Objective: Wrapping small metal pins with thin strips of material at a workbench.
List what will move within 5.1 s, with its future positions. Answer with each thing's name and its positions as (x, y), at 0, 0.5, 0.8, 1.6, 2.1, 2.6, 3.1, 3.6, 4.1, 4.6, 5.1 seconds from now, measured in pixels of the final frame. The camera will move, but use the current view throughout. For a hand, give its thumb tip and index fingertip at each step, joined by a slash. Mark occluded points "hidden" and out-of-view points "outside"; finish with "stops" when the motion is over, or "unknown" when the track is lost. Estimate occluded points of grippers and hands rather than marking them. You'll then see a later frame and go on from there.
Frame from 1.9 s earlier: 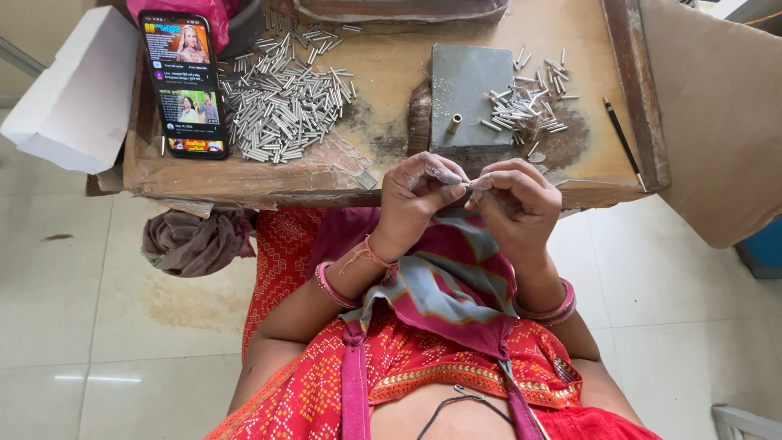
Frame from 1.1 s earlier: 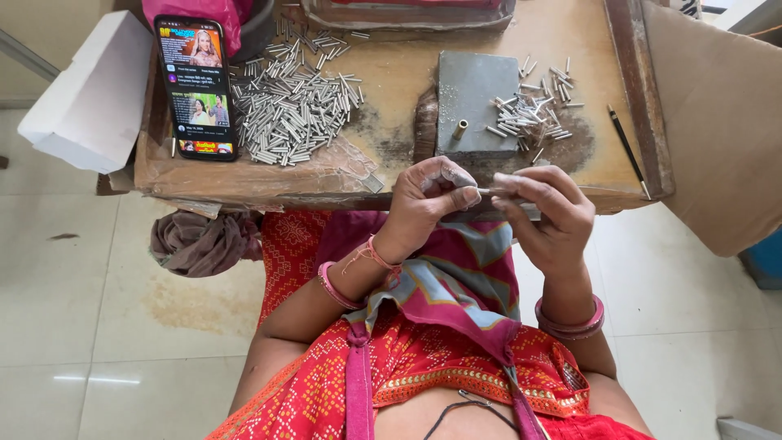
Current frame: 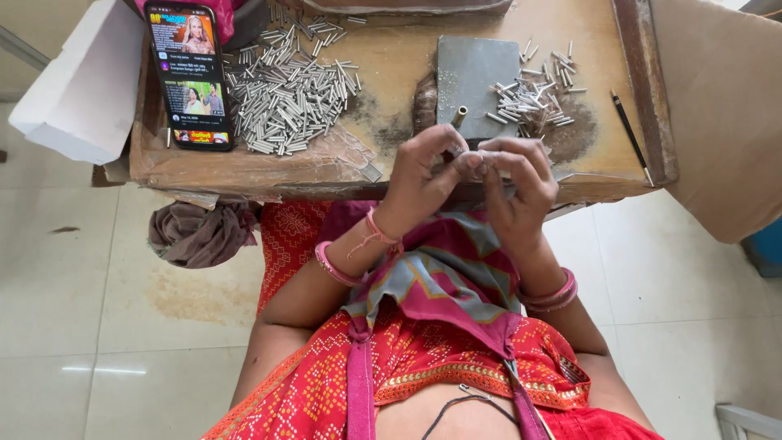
small metal pin: hidden hidden hidden hidden hidden hidden hidden hidden (445, 136) (474, 173) (471, 169)
thin translucent wrapping strip: hidden hidden hidden hidden (456, 116) (458, 175) (465, 169) (462, 171) (467, 163) (476, 170) (481, 179)
left hand: (474, 153)/(462, 157) (434, 97)/(426, 85) (435, 59)/(439, 61) (419, 129)/(415, 108) (424, 134)/(419, 119) (452, 154)/(450, 149) (459, 166)/(458, 162) (357, 99)/(362, 90) (428, 153)/(445, 138) (467, 177)/(475, 161) (465, 174)/(468, 171)
right hand: (483, 157)/(487, 152) (459, 125)/(454, 99) (470, 99)/(464, 91) (435, 124)/(436, 117) (457, 117)/(460, 111) (465, 194)/(459, 188) (470, 175)/(473, 166) (464, 171)/(468, 170) (469, 164)/(474, 162) (492, 163)/(486, 165) (494, 182)/(493, 174)

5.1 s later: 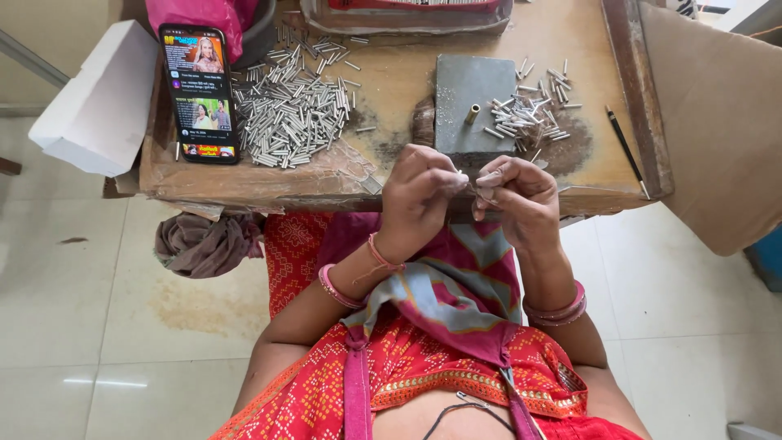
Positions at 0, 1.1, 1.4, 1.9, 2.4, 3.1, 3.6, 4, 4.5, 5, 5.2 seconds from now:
small metal pin: (462, 175) (473, 178) (478, 181) (475, 179) (419, 151) (460, 166) (470, 168) (473, 170) (514, 123) hidden hidden
left hand: (457, 180)/(459, 177) (462, 178)/(457, 174) (468, 180)/(462, 183) (470, 181)/(461, 176) (412, 153)/(403, 157) (455, 166)/(445, 169) (463, 166)/(451, 174) (468, 170)/(455, 168) (451, 104)/(443, 103) (433, 69)/(428, 77) (411, 45)/(433, 63)
right hand: (487, 188)/(486, 180) (476, 188)/(483, 155) (488, 182)/(486, 169) (481, 183)/(486, 167) (432, 171)/(432, 153) (466, 169)/(474, 164) (476, 167)/(480, 162) (479, 172)/(480, 167) (512, 129)/(515, 128) (493, 124)/(495, 119) (444, 124)/(442, 118)

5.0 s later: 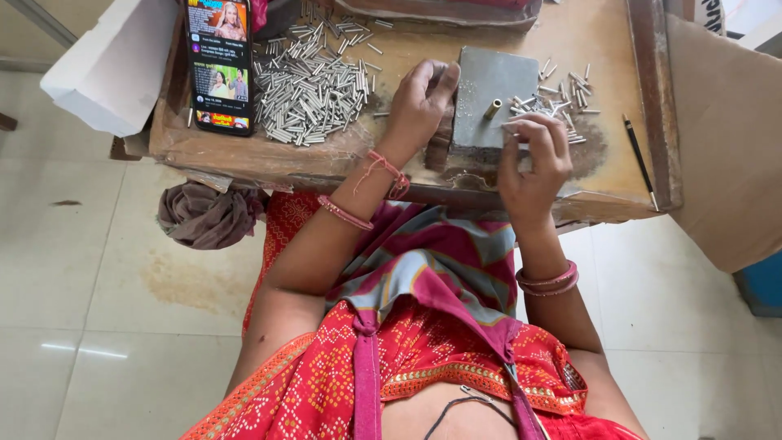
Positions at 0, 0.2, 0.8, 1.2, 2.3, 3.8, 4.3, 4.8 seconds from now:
small metal pin: (381, 115) (381, 115) (381, 115) (381, 115) (381, 115) (486, 189) stops
thin translucent wrapping strip: hidden hidden hidden (456, 131) (466, 168) (488, 189) stops
left hand: (458, 69)/(449, 77) (438, 43)/(455, 63) (432, 136)/(430, 115) (433, 138)/(434, 130) (446, 155)/(445, 149) (469, 196)/(482, 189) (477, 192)/(467, 185) (477, 193)/(467, 187)
right hand: (515, 130)/(517, 125) (466, 125)/(464, 119) (446, 136)/(447, 128) (465, 139)/(468, 129) (477, 171)/(479, 165) (491, 197)/(491, 189) (505, 190)/(503, 181) (491, 187)/(495, 180)

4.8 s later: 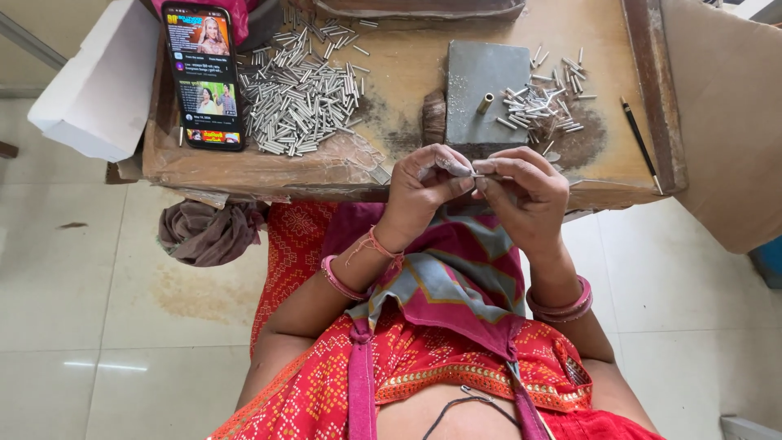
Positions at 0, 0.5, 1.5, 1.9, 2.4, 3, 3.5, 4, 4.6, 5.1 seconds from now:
small metal pin: (475, 174) (484, 182) (489, 188) (494, 184) (502, 185) (503, 165) (541, 109) hidden hidden hidden
left hand: (470, 181)/(459, 176) (473, 178)/(469, 182) (486, 187)/(477, 186) (488, 185)/(478, 184) (496, 182)/(480, 179) (494, 166)/(484, 176) (441, 105)/(433, 95) (398, 46)/(429, 55) (423, 127)/(419, 106) (437, 141)/(440, 102)
right hand: (482, 175)/(485, 167) (487, 187)/(497, 162) (494, 188)/(501, 184) (498, 188)/(505, 182) (509, 187)/(514, 181) (502, 171)/(506, 166) (540, 110)/(552, 98) (442, 126)/(441, 117) (437, 122)/(438, 112) (469, 126)/(465, 125)

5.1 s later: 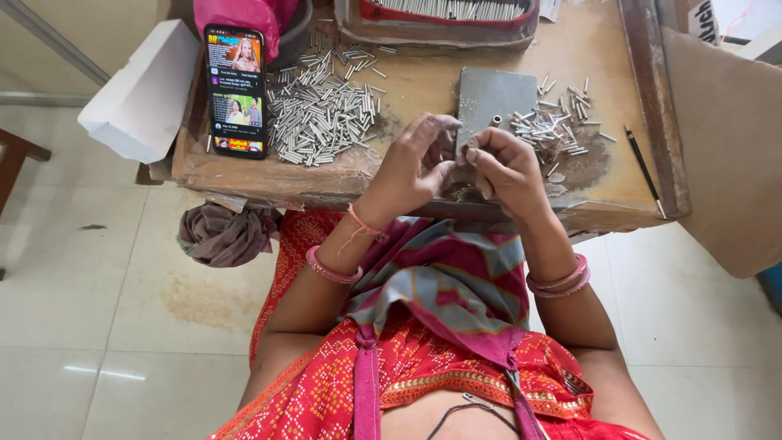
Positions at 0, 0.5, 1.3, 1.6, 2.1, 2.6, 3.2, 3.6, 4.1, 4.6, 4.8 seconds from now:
small metal pin: hidden hidden hidden hidden hidden hidden hidden (442, 145) (487, 192) (484, 192) (489, 198)
thin translucent wrapping strip: (463, 149) (469, 174) (439, 152) (441, 152) (464, 170) (460, 186) (468, 190) (472, 185) (487, 192) (494, 202) (493, 200)
left hand: (447, 161)/(450, 126) (465, 169)/(461, 169) (414, 156)/(423, 141) (425, 159)/(431, 136) (447, 177)/(447, 146) (455, 181)/(451, 180) (361, 146)/(365, 134) (432, 162)/(442, 146) (476, 198)/(485, 185) (471, 202)/(483, 197) (480, 203)/(469, 195)
right hand: (477, 149)/(473, 148) (472, 180)/(481, 161) (446, 158)/(445, 151) (447, 161)/(447, 149) (478, 164)/(476, 163) (462, 199)/(470, 185) (474, 191)/(474, 186) (476, 184)/(477, 183) (500, 190)/(492, 192) (505, 205)/(502, 197) (511, 203)/(511, 198)

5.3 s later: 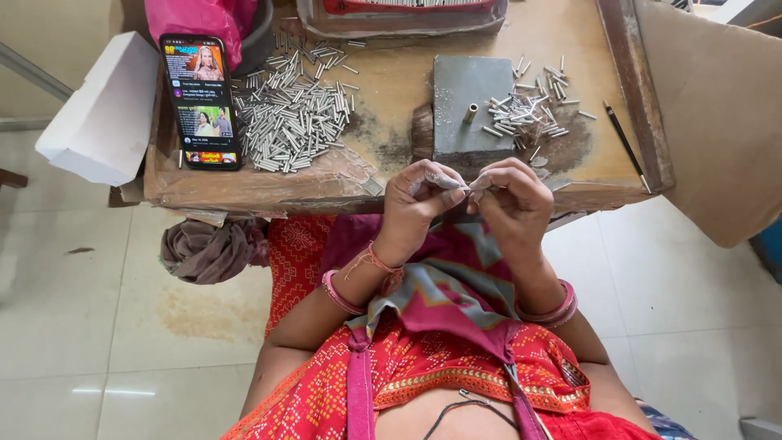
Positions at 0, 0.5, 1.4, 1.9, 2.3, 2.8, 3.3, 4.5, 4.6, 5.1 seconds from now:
small metal pin: (468, 188) (471, 184) (476, 189) (482, 193) (482, 194) (481, 201) (479, 209) (496, 140) hidden hidden
left hand: (461, 193)/(445, 185) (459, 187)/(451, 182) (471, 192)/(462, 186) (473, 190)/(468, 190) (475, 193)/(467, 192) (475, 201)/(464, 200) (473, 205)/(462, 212) (432, 196)/(433, 152) (422, 187)/(417, 141) (394, 161)/(400, 124)
right hand: (483, 191)/(481, 185) (472, 200)/(482, 161) (480, 190)/(489, 187) (487, 194)/(498, 193) (487, 197)/(496, 191) (482, 205)/(491, 200) (482, 209)/(490, 202) (499, 142)/(500, 143) (525, 123)/(523, 118) (421, 164)/(419, 154)

